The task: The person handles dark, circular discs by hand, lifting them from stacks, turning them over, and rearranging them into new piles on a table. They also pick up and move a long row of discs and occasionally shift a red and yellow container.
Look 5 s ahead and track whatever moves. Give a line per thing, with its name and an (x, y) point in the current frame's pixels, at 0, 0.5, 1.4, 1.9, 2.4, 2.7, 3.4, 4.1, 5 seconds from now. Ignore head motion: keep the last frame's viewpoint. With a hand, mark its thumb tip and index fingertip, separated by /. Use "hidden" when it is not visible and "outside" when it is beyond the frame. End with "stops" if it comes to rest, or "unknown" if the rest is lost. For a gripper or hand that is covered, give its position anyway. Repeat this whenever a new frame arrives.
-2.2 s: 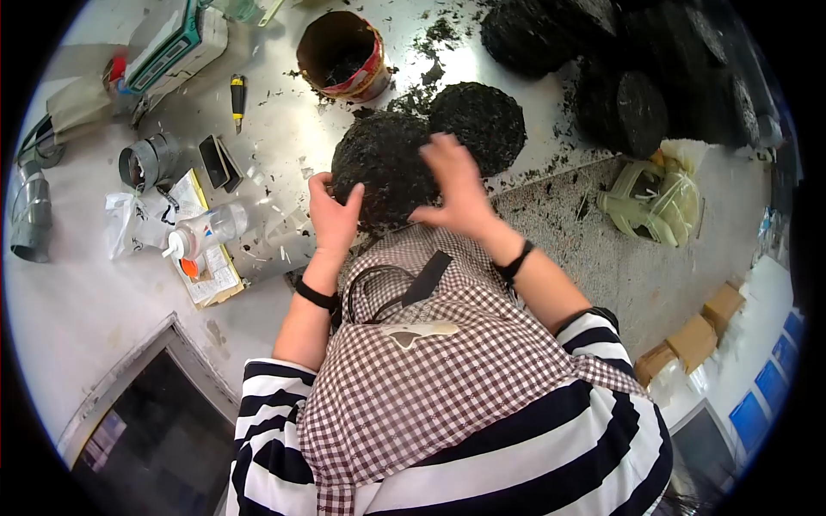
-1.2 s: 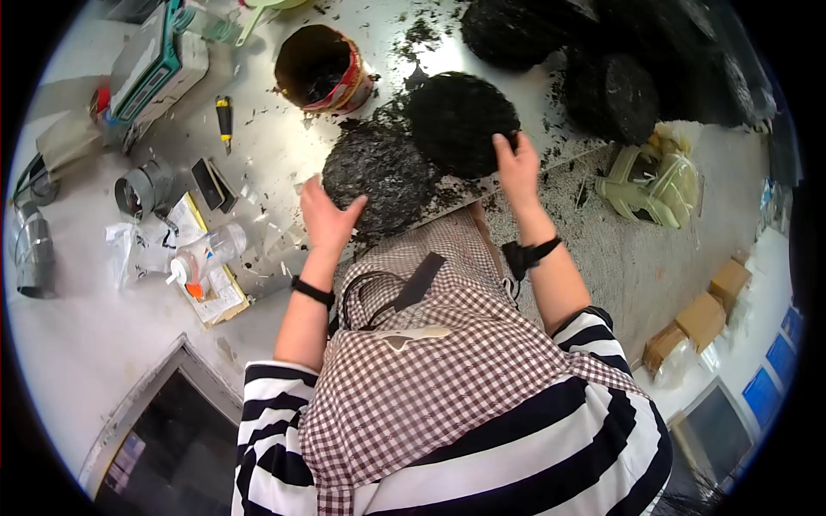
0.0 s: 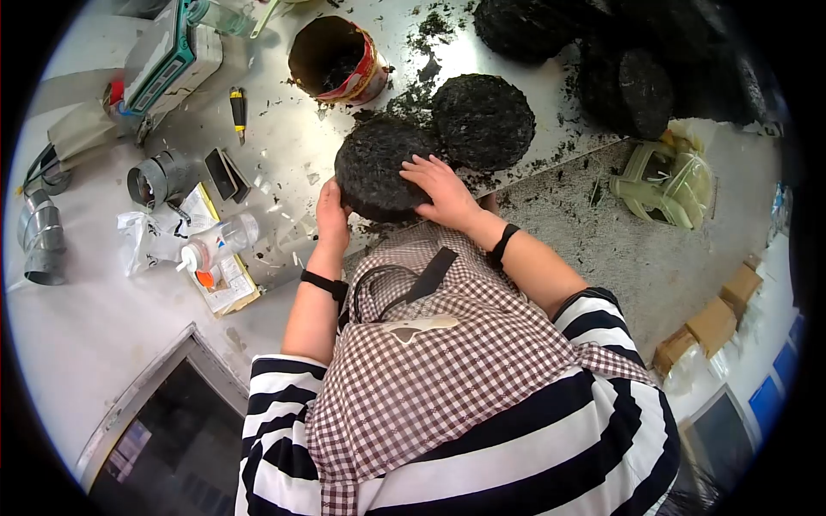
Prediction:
dark seaweed disc: hidden hidden hidden (375, 170) (364, 164) (370, 159) (455, 116) hidden hidden
left hand: (335, 180)/(344, 173) (334, 180)/(345, 172) (328, 184)/(334, 179) (363, 193)/(331, 180) (348, 177)/(351, 164) (365, 190)/(362, 158) (317, 186)/(331, 165) (358, 194)/(313, 181) (300, 196)/(328, 172)
right hand: (415, 207)/(403, 171) (427, 208)/(414, 168) (395, 202)/(386, 181) (400, 213)/(398, 158) (361, 215)/(379, 156) (374, 206)/(380, 155) (477, 156)/(510, 92) (387, 230)/(372, 173) (446, 160)/(474, 105)

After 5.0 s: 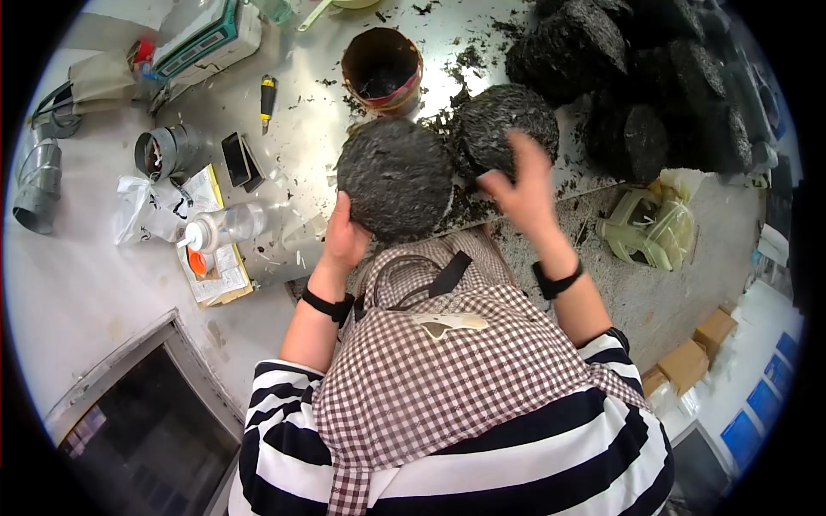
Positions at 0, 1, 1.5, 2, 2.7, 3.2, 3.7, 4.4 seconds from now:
dark seaweed disc: hidden (378, 180) (499, 140) (501, 139) hidden hidden hidden hidden
dark seaweed disc: hidden hidden hidden hidden (366, 180) (395, 167) (383, 180) (504, 129)
left hand: (340, 187)/(367, 171) (336, 200)/(339, 172) (370, 191)/(328, 176) (368, 190)/(343, 186) (313, 200)/(336, 183) (380, 203)/(375, 169) (323, 197)/(335, 181) (364, 198)/(326, 186)
right hand: (484, 175)/(513, 134) (551, 165)/(575, 141) (547, 146)/(565, 134) (403, 228)/(387, 186) (528, 139)/(543, 129) (401, 225)/(410, 159) (445, 236)/(431, 179) (563, 142)/(581, 128)

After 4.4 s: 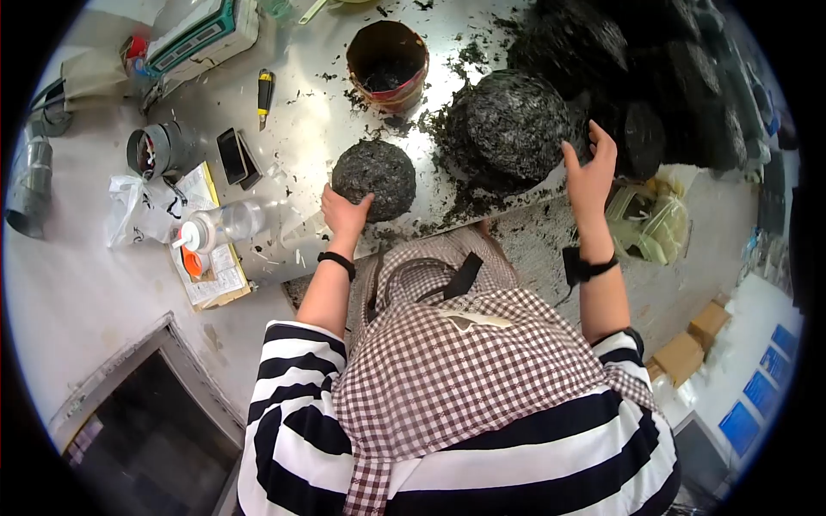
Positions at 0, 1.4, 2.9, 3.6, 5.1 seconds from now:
dark seaweed disc: (374, 179) (374, 143) hidden hidden hidden
long stack of seaweed discs: hidden (510, 129) (463, 169) (459, 184) (532, 117)
left hand: (367, 194)/(327, 183) (303, 163)/(314, 144) (347, 165)/(364, 164) (392, 176)/(403, 170) (576, 180)/(599, 128)
right hand: (573, 139)/(591, 125) (613, 179)/(609, 165) (540, 140)/(516, 141) (513, 169)/(492, 170) (576, 148)/(550, 136)

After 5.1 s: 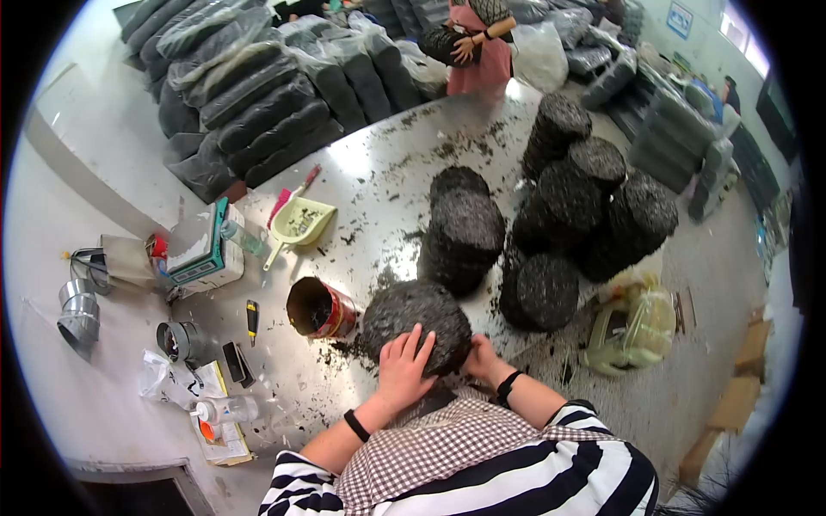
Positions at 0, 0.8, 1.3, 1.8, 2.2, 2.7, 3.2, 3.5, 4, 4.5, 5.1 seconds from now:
long stack of seaweed discs: (416, 329) (361, 247) (372, 201) (390, 185) (411, 166) stops
stack of seaweed discs: (539, 292) (539, 292) (539, 292) (530, 292) (519, 298) (510, 284) (506, 299) (505, 310) (517, 214) (489, 146) (477, 171)
tall stack of seaweed discs: (462, 241) (462, 241) (462, 241) (462, 241) (462, 241) (462, 241) (462, 241) (449, 231) (432, 233) (431, 238) (431, 240)
left hand: (434, 377)/(433, 335) (377, 263)/(371, 235) (386, 199)/(373, 183) (391, 177)/(358, 168) (404, 154)/(394, 146) (507, 300)/(517, 275) (509, 291)/(515, 275) (473, 230)/(470, 206) (438, 234)/(439, 212) stops
right hand: (467, 337)/(446, 333) (510, 364)/(506, 369) (609, 333)/(599, 337) (574, 298)/(551, 303) (564, 295)/(550, 299) (539, 293)/(527, 293) (522, 320)/(515, 313) (542, 321)/(530, 318) (553, 235)/(535, 227) (514, 169)/(503, 168) (498, 198)/(497, 201)

